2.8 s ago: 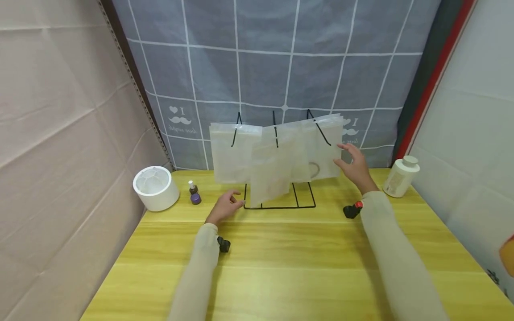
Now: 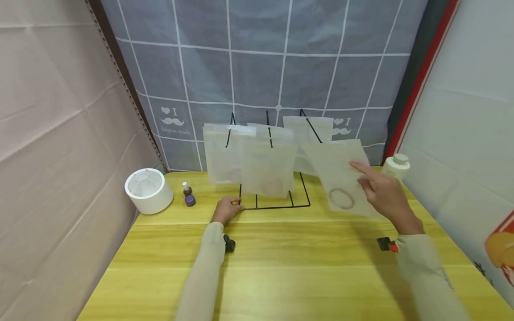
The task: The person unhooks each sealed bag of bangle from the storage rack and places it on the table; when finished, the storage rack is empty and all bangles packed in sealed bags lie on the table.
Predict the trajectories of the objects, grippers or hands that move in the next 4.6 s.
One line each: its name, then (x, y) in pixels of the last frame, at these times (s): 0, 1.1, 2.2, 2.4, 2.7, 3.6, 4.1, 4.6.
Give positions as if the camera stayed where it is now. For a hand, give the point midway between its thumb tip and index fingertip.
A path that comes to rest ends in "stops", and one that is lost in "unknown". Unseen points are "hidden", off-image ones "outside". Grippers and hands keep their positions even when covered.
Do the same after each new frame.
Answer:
sealed bag with dark brown bangle: (342, 177) (414, 240) (410, 236) (414, 243) stops
sealed bag with white bangle: (308, 138) (308, 138) (308, 138) (308, 138) (308, 138) (308, 148) (312, 154) (319, 166)
right hand: (358, 174) (426, 234) (421, 230) (410, 221) (361, 190) (311, 145) (317, 147) (328, 159)

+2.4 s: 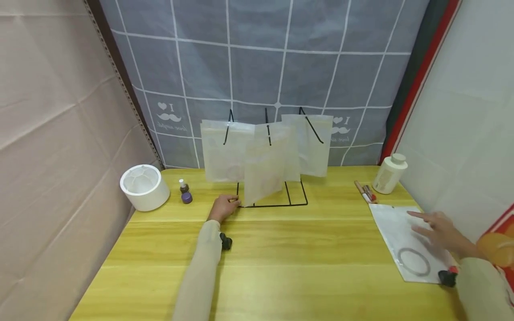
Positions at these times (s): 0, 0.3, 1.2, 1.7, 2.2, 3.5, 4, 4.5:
sealed bag with white bangle: (311, 145) (311, 145) (308, 147) (312, 154) (318, 167) (359, 234) (360, 246) (360, 244)
right hand: (407, 221) (360, 189) (310, 144) (317, 146) (327, 158) (374, 212) (369, 228) (369, 231)

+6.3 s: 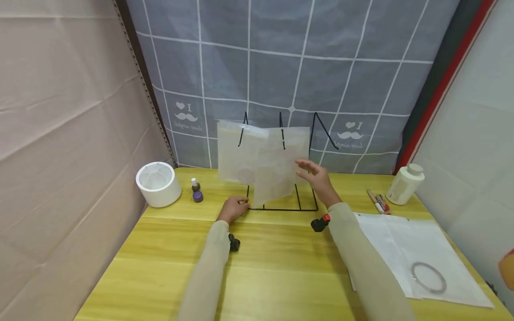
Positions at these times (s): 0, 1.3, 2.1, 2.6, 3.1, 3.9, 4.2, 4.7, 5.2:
sealed bag with pink bangle: (276, 168) (282, 179) (326, 240) (325, 254) stops
sealed bag with blue-grey bangle: hidden (291, 159) (291, 159) (291, 159) (291, 159) (291, 159) (291, 159) (291, 159) (284, 167)
right hand: (298, 167) (300, 178) (345, 225) (334, 236) (331, 237) (334, 237) (333, 230) (306, 177) (293, 162)

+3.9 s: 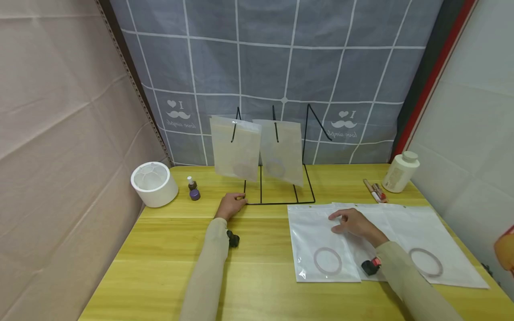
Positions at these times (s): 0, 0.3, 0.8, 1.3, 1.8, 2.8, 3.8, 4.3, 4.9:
sealed bag with blue-grey bangle: (281, 152) (281, 152) (281, 152) (276, 157) (279, 156) (290, 175) (284, 243) (270, 244) (271, 243)
right hand: (332, 226) (330, 219) (301, 169) (287, 154) (286, 155) (301, 170) (294, 228) (284, 234) (284, 230)

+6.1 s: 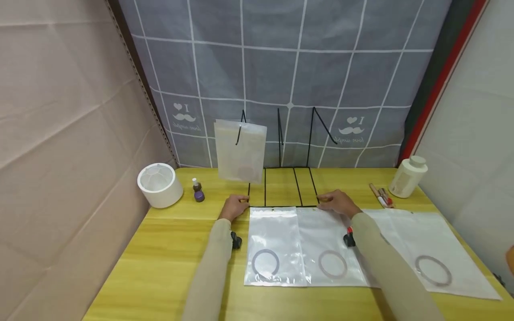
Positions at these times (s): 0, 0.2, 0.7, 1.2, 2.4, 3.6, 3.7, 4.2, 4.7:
sealed bag with pale pink bangle: (240, 152) (240, 152) (240, 152) (241, 154) (237, 172) (225, 247) stops
left hand: (249, 202) (249, 201) (229, 174) (222, 151) (222, 164) (212, 230) stops

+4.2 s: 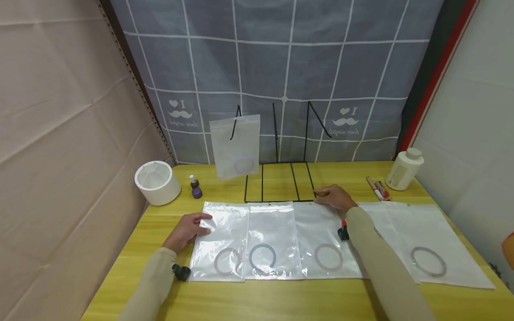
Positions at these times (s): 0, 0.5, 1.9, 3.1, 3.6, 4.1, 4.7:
sealed bag with lavender bangle: (236, 147) (236, 147) (233, 151) (246, 177) (250, 200) (223, 215) hidden
left hand: (210, 227) (208, 227) (223, 153) (221, 155) (215, 166) (192, 191) unknown

